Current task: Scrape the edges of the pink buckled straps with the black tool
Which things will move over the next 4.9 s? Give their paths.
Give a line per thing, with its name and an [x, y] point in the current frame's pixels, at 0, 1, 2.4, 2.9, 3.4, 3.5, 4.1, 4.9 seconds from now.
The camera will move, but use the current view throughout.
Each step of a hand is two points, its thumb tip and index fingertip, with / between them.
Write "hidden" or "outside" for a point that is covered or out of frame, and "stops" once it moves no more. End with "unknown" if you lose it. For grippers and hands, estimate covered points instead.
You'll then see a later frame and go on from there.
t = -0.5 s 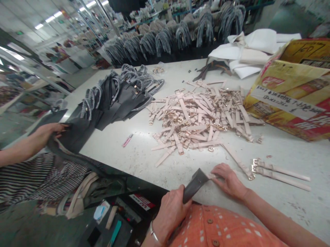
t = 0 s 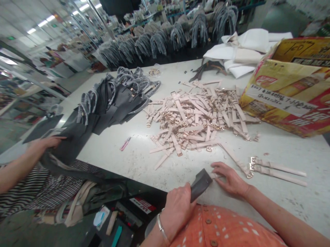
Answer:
black scraping tool: [200, 185] [190, 186] [195, 191] [196, 191] [195, 191] [195, 191] [193, 191] [205, 187]
pink buckled strap: [219, 176] [214, 179] [217, 184] [219, 181] [218, 184] [217, 184] [218, 183] [221, 181]
left hand: [194, 198]/[190, 192] [184, 201]/[181, 199] [187, 205]/[184, 201] [187, 205]/[186, 203] [187, 207]/[184, 203] [187, 207]/[185, 204] [185, 206]/[182, 204] [200, 202]/[195, 194]
right hand: [218, 179]/[213, 175] [218, 178]/[216, 181] [213, 185]/[211, 188] [210, 182]/[213, 188] [216, 188]/[213, 185] [215, 187]/[212, 185] [215, 182]/[215, 185] [217, 176]/[215, 179]

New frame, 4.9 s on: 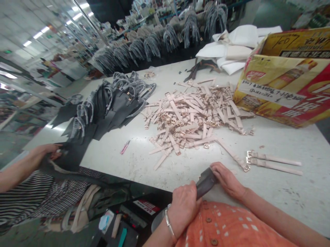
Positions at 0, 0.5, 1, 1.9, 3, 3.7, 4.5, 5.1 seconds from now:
black scraping tool: [204, 183] [198, 187] [199, 176] [194, 182] [195, 183] [193, 186] [191, 181] [193, 177]
pink buckled strap: [219, 176] [219, 178] [217, 178] [218, 178] [271, 155] [267, 150] stops
pink buckled strap: [233, 156] [233, 156] [233, 156] [233, 156] [233, 156] [218, 174] stops
left hand: [200, 198]/[195, 191] [192, 203]/[188, 195] [195, 189]/[190, 186] [190, 198]/[186, 194] [191, 197]/[186, 192] [189, 202]/[184, 196] [186, 195]/[183, 192] [190, 190]/[186, 189]
right hand: [215, 172]/[213, 175] [215, 172]/[214, 174] [217, 170]/[212, 167] [222, 180]/[211, 167] [258, 155]/[246, 147] [214, 175]/[211, 173] stops

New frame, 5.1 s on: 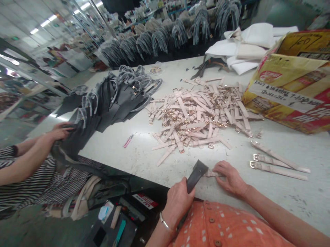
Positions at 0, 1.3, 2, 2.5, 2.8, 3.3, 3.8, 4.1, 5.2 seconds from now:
black scraping tool: [195, 176] [200, 181] [199, 180] [206, 177] [202, 179] [200, 169] [204, 175] [200, 169] [187, 182]
pink buckled strap: [220, 174] [219, 175] [222, 175] [223, 175] [224, 173] [223, 170] [223, 171] [223, 170] [279, 163]
left hand: [192, 188]/[188, 187] [191, 195]/[189, 187] [192, 192]/[189, 185] [199, 189]/[195, 184] [194, 192]/[190, 187] [195, 181]/[190, 177] [197, 188]/[193, 181] [195, 181]/[190, 174] [184, 197]/[179, 193]
right hand: [217, 177]/[213, 174] [213, 168]/[213, 172] [218, 162]/[216, 164] [220, 167]/[217, 160] [224, 174]/[219, 165] [223, 174]/[218, 164] [219, 172]/[216, 167] [226, 172]/[222, 168] [201, 153]/[199, 149]

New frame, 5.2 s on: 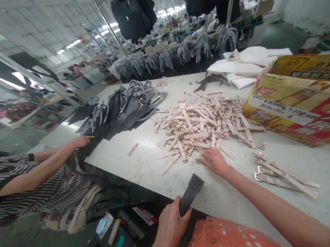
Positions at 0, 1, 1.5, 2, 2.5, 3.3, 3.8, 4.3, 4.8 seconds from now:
black scraping tool: [190, 193] [193, 194] [194, 200] [198, 193] [197, 192] [198, 191] [201, 189] [201, 188] [199, 190]
pink buckled strap: [207, 158] [220, 190] [220, 191] [223, 188] [226, 188] stops
left hand: [187, 210]/[182, 206] [188, 210]/[184, 206] [188, 216]/[185, 210] [191, 207]/[188, 203] [189, 205]/[187, 201] [191, 203]/[189, 199] stops
right hand: [204, 163]/[203, 159] [219, 191]/[215, 188] [219, 193]/[211, 186] [218, 190]/[216, 190] [217, 187]/[217, 190] [215, 181]/[216, 184] [220, 187]/[215, 175] [224, 189]/[219, 186] [229, 190]/[223, 185]

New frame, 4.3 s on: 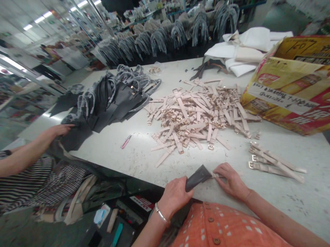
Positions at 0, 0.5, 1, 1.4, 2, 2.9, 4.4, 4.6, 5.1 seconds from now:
black scraping tool: [197, 178] [195, 180] [196, 175] [208, 183] [204, 180] [209, 175] [196, 176] [190, 176] [189, 180]
pink buckled strap: [221, 175] [221, 175] [222, 174] [227, 176] [227, 174] [228, 174] [224, 179] [249, 169] [282, 172]
left hand: [191, 190]/[187, 187] [189, 191]/[185, 188] [189, 187]/[186, 185] [200, 197]/[196, 185] [198, 194]/[195, 183] [201, 190]/[197, 183] [191, 188]/[187, 184] [186, 188]/[181, 184] [186, 193]/[180, 188]
right hand: [219, 178]/[215, 175] [223, 178]/[218, 174] [223, 177]/[218, 174] [223, 179]/[218, 174] [225, 176]/[220, 167] [224, 176]/[220, 167] [223, 180]/[221, 180] [252, 171]/[249, 168] [232, 147]/[227, 144]

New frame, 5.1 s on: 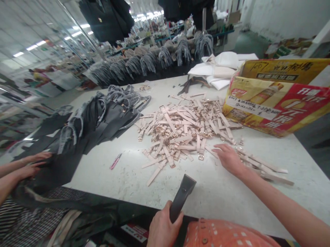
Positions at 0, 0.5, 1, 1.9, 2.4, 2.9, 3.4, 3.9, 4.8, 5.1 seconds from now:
black scraping tool: [181, 196] [181, 201] [185, 196] [186, 199] [187, 204] [190, 195] [190, 200] [186, 199] [186, 200] [193, 211]
pink buckled strap: [203, 146] [204, 170] [209, 188] [211, 190] [215, 190] [215, 190] [214, 188] [213, 190] [215, 192] [216, 192]
left hand: [179, 212]/[173, 207] [178, 220]/[173, 215] [181, 213]/[177, 210] [181, 216]/[178, 214] [180, 221]/[178, 218] [186, 211]/[181, 210] [185, 217]/[181, 216] [183, 217]/[179, 214] [182, 221]/[178, 218] [188, 232]/[182, 225]
right hand: [219, 156]/[214, 153] [200, 172]/[198, 167] [206, 190]/[203, 188] [205, 190]/[207, 193] [203, 185]/[203, 186] [204, 185]/[205, 187] [207, 183]/[205, 185] [213, 192]/[209, 189] [214, 194]/[213, 197] [215, 198]/[212, 199]

